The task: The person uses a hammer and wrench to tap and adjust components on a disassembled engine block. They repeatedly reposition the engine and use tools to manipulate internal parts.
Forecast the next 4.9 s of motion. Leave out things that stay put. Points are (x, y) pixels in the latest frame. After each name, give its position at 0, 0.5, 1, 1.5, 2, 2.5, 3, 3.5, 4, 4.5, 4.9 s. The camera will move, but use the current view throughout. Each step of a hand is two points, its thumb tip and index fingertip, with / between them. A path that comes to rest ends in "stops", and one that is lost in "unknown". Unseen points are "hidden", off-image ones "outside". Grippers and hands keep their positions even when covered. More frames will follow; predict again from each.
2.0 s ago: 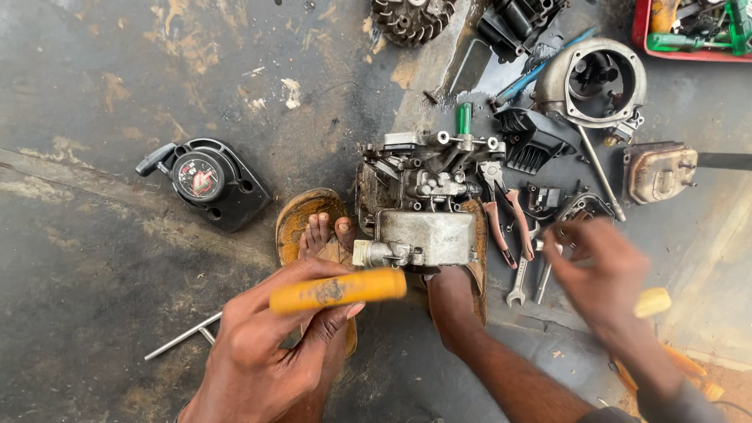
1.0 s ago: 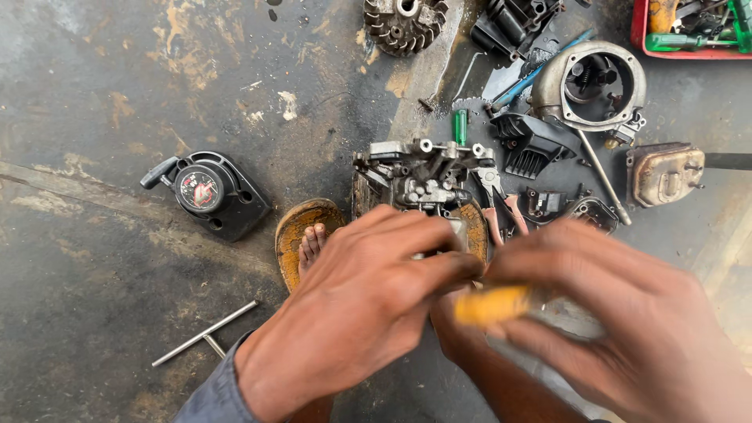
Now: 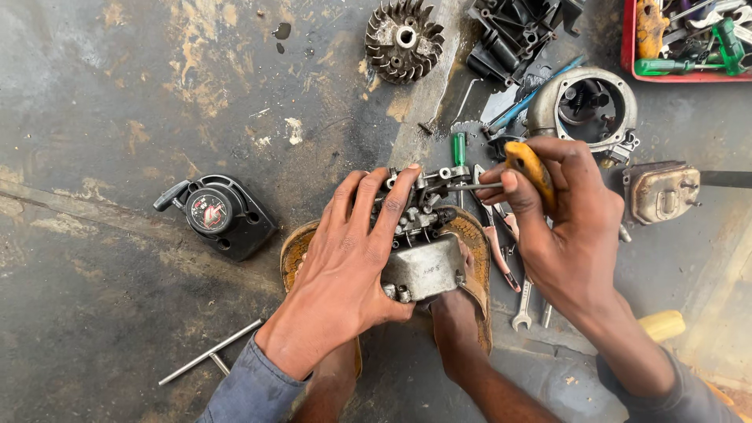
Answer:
yellow T-handle wrench: (529, 176) (501, 175) (441, 167) (423, 155) (403, 147) (439, 172) (467, 190) (423, 155) (440, 196) (440, 201) (433, 204)
small metal engine block: (417, 235) (399, 234) (400, 230) (394, 219) (381, 217) (399, 232) (410, 245) (400, 228) (398, 236) (397, 235) (401, 240)
left hand: (409, 320)/(410, 169) (390, 311)/(381, 168) (394, 308)/(381, 166) (389, 268)/(377, 143) (363, 272)/(351, 140) (376, 291)/(382, 157) (387, 318)/(404, 169) (376, 286)/(394, 153) (410, 283)/(383, 171) (379, 272)/(409, 166) (409, 280)/(415, 177)
right hand: (511, 171)/(521, 149) (483, 172)/(492, 151) (441, 182)/(443, 146) (397, 160)/(417, 139) (371, 126)/(382, 140) (406, 149)/(413, 160) (436, 167)/(441, 175) (406, 155)/(436, 159) (431, 178)/(452, 203) (458, 200)/(461, 197) (449, 206)/(457, 208)

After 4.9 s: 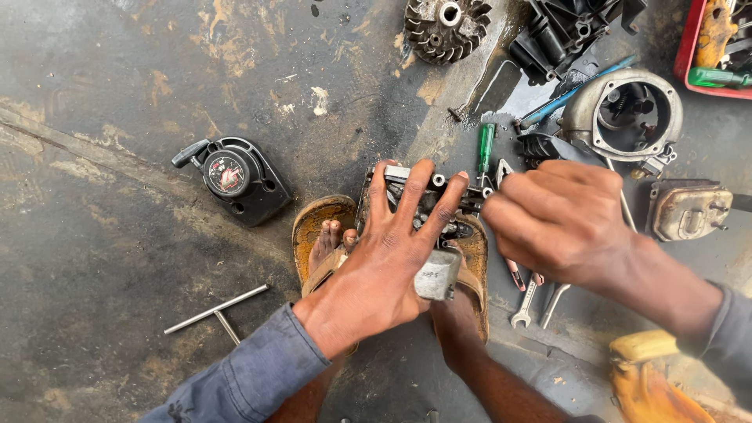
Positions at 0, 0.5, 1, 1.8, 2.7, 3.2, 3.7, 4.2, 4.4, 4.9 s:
yellow T-handle wrench: (477, 208) (541, 217) (517, 227) (538, 233) (507, 227) (513, 212) (518, 213) (520, 212) (518, 221) (515, 222)
small metal engine block: (429, 237) (431, 228) (422, 239) (427, 238) (424, 240) (417, 238) (417, 242) stops
left hand: (435, 283)/(460, 176) (442, 310)/(463, 167) (486, 227)/(494, 217) (495, 221)/(506, 209) (480, 227)/(489, 215) (478, 216)/(482, 206) (478, 224)/(482, 212) (479, 227)/(481, 212) stops
right hand: (494, 213)/(504, 217) (496, 203)/(553, 157) (502, 277)/(501, 227) (513, 240)/(597, 218) (482, 269)/(509, 224) (498, 263)/(534, 251) (492, 267)/(507, 242) (489, 287)/(497, 242) (533, 231)/(538, 210) (515, 227)/(530, 199)

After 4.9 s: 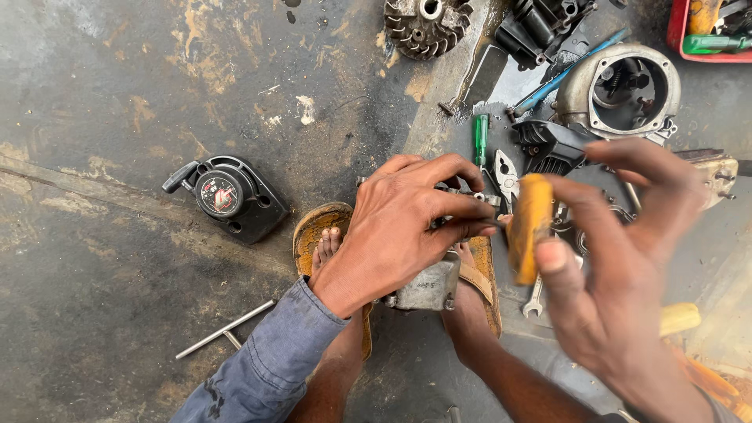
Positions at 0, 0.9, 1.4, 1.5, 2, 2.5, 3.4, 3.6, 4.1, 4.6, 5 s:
yellow T-handle wrench: (530, 227) (526, 223) (531, 238) (534, 226) (520, 231) (521, 223) (523, 234) (520, 235) (526, 226) (481, 214) (488, 219)
small metal engine block: (423, 258) (425, 260) (425, 256) (425, 254) (420, 258) (425, 256) (426, 253) (423, 257) (427, 256) (432, 221) (437, 224)
left hand: (492, 238)/(489, 218) (485, 243)/(487, 223) (476, 236)/(489, 216) (484, 236)/(487, 215) (482, 238)/(488, 219) (487, 233)/(488, 214) (472, 236)/(485, 218) (469, 237)/(482, 216) (484, 237)/(490, 216) (443, 232)/(450, 212) (436, 181)/(440, 167)
right hand: (533, 237)/(543, 200) (522, 239)/(537, 205) (456, 284)/(472, 249) (470, 299)/(490, 266) (541, 270)/(566, 249) (523, 284)/(537, 241) (528, 263)/(546, 216) (512, 293)/(506, 239) (531, 273)/(543, 236) (533, 208)/(568, 174) (494, 189)/(517, 175)

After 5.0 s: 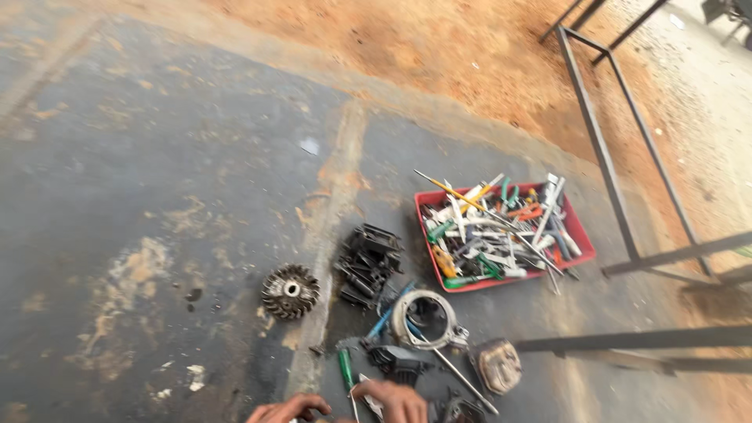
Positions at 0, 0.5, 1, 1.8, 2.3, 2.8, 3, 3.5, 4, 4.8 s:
left hand: (319, 420)/(322, 406) (325, 409)/(328, 403) outside outside outside outside outside outside outside outside
right hand: (356, 417)/(367, 401) (364, 398)/(379, 382) outside/(383, 413) outside outside outside outside outside outside outside

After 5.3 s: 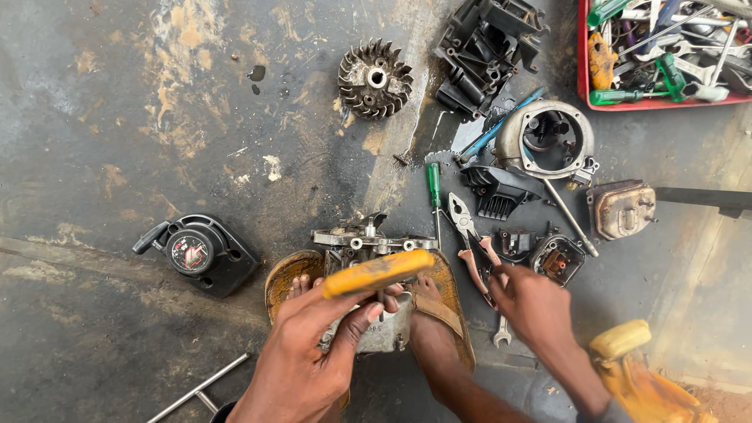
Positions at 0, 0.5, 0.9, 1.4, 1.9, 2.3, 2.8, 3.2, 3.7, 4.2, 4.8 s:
yellow T-handle wrench: (378, 273) (470, 271) (463, 275) (403, 243) (388, 243) (383, 231) (406, 240) (410, 238) (403, 234) (405, 255) (396, 250)
small metal engine block: (376, 288) (376, 288) (343, 295) (341, 299) (345, 294) (348, 296) (349, 296) (350, 296) (355, 294) (346, 299) (345, 297)
left hand: (372, 317)/(383, 291) (398, 337)/(433, 311) (356, 382)/(317, 216) (356, 372)/(323, 220) (360, 372)/(329, 219) (354, 351)/(333, 216) (343, 326)/(338, 219) (340, 330)/(339, 221) (346, 339)/(341, 218) (363, 348)/(346, 217) (347, 347)/(340, 218)
right hand: (495, 283)/(498, 277) (441, 315)/(427, 274) (436, 280)/(438, 236) (390, 258)/(380, 222) (398, 267)/(376, 232) (378, 251)/(385, 209) (395, 228)/(396, 224) (400, 229)/(397, 220) (394, 225)/(388, 217) (381, 246)/(376, 247) (367, 299)/(373, 258)

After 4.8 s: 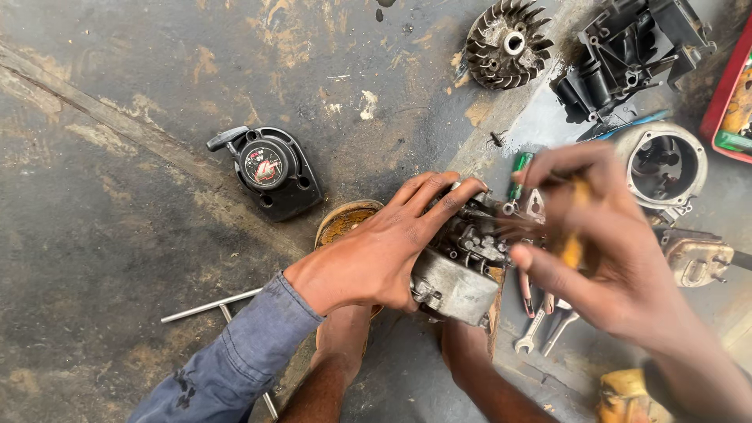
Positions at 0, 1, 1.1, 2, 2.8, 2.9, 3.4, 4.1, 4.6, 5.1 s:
yellow T-handle wrench: (573, 226) (570, 232) (571, 232) (547, 237) (542, 245) (547, 242) (543, 232) (539, 230) (527, 248) (515, 248)
left hand: (427, 308)/(475, 176) (438, 310)/(478, 182) (440, 311)/(477, 182) (434, 313)/(472, 180) (505, 243)/(526, 224) (505, 248)/(523, 228) (500, 236)/(519, 218) (508, 245)/(512, 233) (512, 248)/(523, 229) (509, 245)/(521, 227)
right hand: (515, 267)/(536, 226) (615, 319)/(568, 273) (618, 316)/(583, 270) (566, 280)/(526, 232) (613, 277)/(592, 231) (601, 260)/(581, 216) (554, 282)/(572, 251) (499, 296)/(516, 257) (513, 283)/(521, 247) (547, 278)/(538, 234)

